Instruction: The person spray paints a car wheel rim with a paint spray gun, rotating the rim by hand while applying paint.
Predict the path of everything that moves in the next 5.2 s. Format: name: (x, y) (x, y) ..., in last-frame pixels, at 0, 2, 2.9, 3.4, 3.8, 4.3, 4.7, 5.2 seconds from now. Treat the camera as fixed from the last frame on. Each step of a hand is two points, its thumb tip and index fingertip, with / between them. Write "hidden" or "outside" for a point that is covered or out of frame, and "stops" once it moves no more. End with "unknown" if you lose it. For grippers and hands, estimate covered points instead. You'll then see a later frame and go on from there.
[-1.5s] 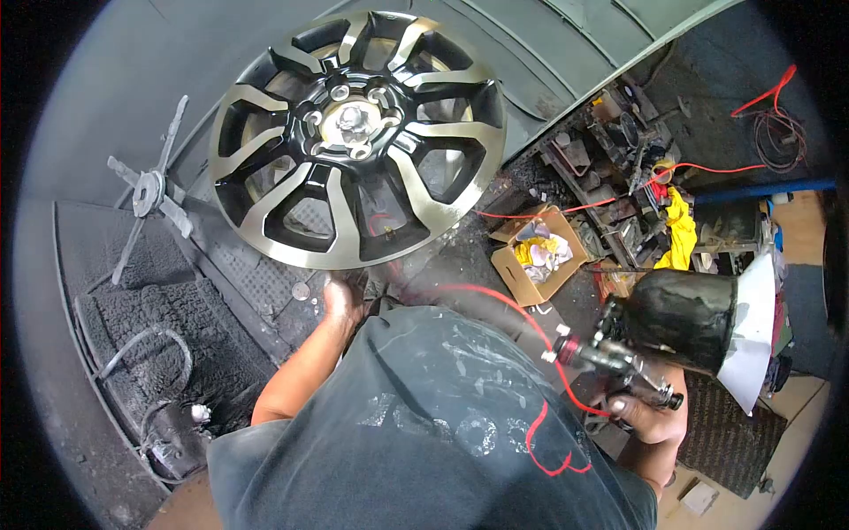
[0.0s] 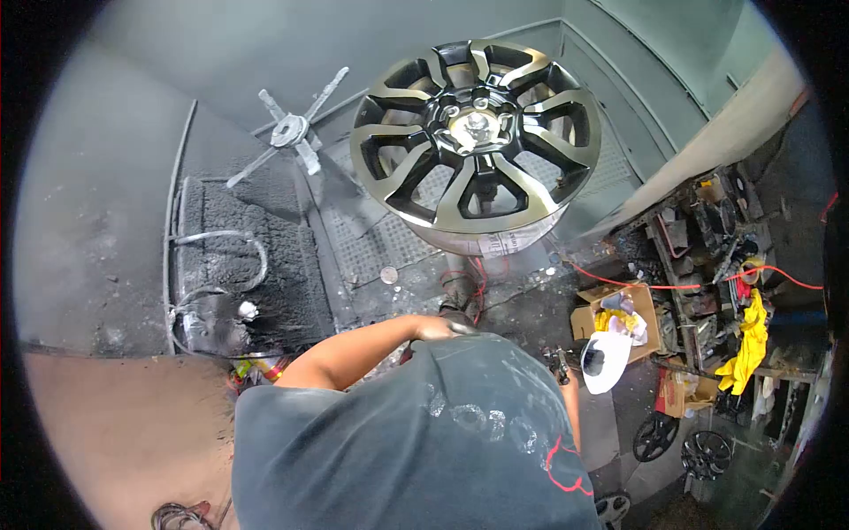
paint spray gun with cup: (584, 364) (641, 130) (670, 167) (656, 162) (699, 192) (666, 168) (678, 185) (702, 201)
left hand: (462, 343)/(470, 338) (444, 242)/(449, 244) (414, 237)/(420, 238) (398, 204)/(409, 206) (395, 208)/(410, 210) (407, 216)/(419, 218) (394, 196)/(404, 195) (396, 196)/(408, 196)
right hand: (546, 372)/(555, 360) (598, 165)/(609, 162) (621, 205)/(633, 198) (607, 201)/(617, 200) (641, 214)/(653, 220) (610, 198)/(625, 196) (623, 221)/(636, 217) (648, 230)/(658, 230)

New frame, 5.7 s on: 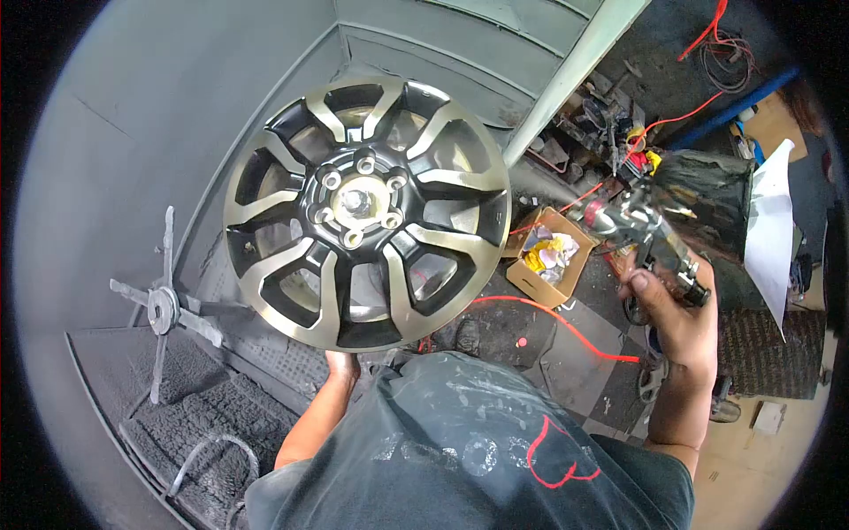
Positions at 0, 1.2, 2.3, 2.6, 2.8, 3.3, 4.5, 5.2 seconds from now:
paint spray gun with cup: (666, 220) (660, 244) (654, 252) (658, 247) (650, 256) (645, 276) (627, 385) (609, 377)
left hand: (336, 324)/(342, 315) (330, 322)/(336, 314) (331, 326)/(339, 318) (307, 300)/(315, 291) (296, 285)/(306, 276) (283, 286)/(291, 275) (382, 343)/(380, 333) (382, 332)/(387, 324)
right hand: (636, 281)/(633, 257) (627, 302)/(629, 258) (618, 315)/(621, 272) (627, 300)/(627, 284) (617, 317)/(619, 273) (617, 341)/(611, 301) (613, 459)/(593, 375) (589, 450)/(576, 363)

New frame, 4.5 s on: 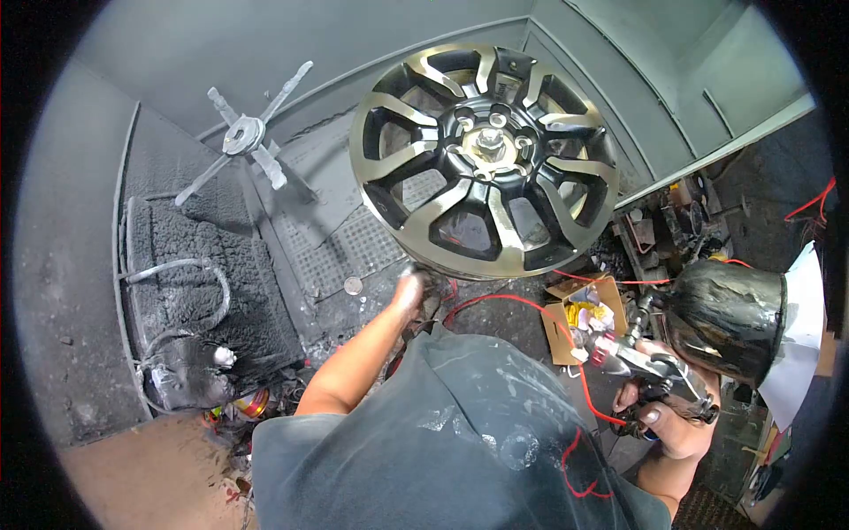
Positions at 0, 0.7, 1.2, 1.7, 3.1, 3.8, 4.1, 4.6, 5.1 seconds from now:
paint spray gun with cup: (679, 347) (676, 320) (689, 274) (664, 288) (745, 297) (726, 371) (747, 362) (651, 329) (702, 205)
left hand: (428, 274)/(431, 265) (432, 266)/(441, 263) (414, 254)/(418, 243) (449, 270)/(457, 270) (464, 280)/(472, 281) (453, 280)/(455, 275) (455, 277)/(457, 273) (451, 275)/(452, 271) (439, 272)/(444, 271)
right hand: (646, 417)/(646, 341) (639, 383)/(644, 313) (649, 321)/(655, 288) (625, 346)/(635, 284) (710, 339)/(711, 318) (699, 402)/(699, 375) (710, 382)/(712, 372) (621, 387)/(621, 333) (659, 228)/(655, 227)

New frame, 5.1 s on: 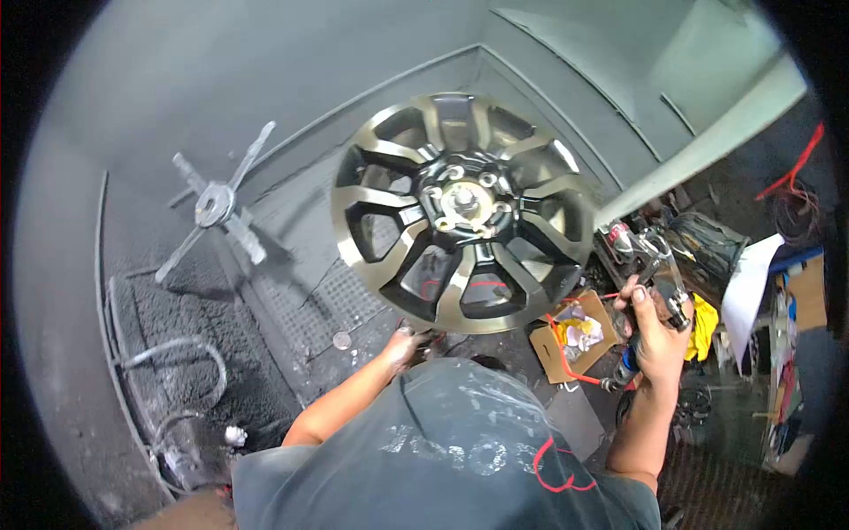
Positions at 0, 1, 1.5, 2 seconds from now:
paint spray gun with cup: (677, 262) (569, 366) (539, 360) (439, 441)
left hand: (430, 333)/(435, 330) (468, 516)/(462, 498) outside outside
right hand: (637, 292)/(633, 287) (555, 391)/(554, 380) (531, 394)/(534, 374) (446, 470)/(435, 457)

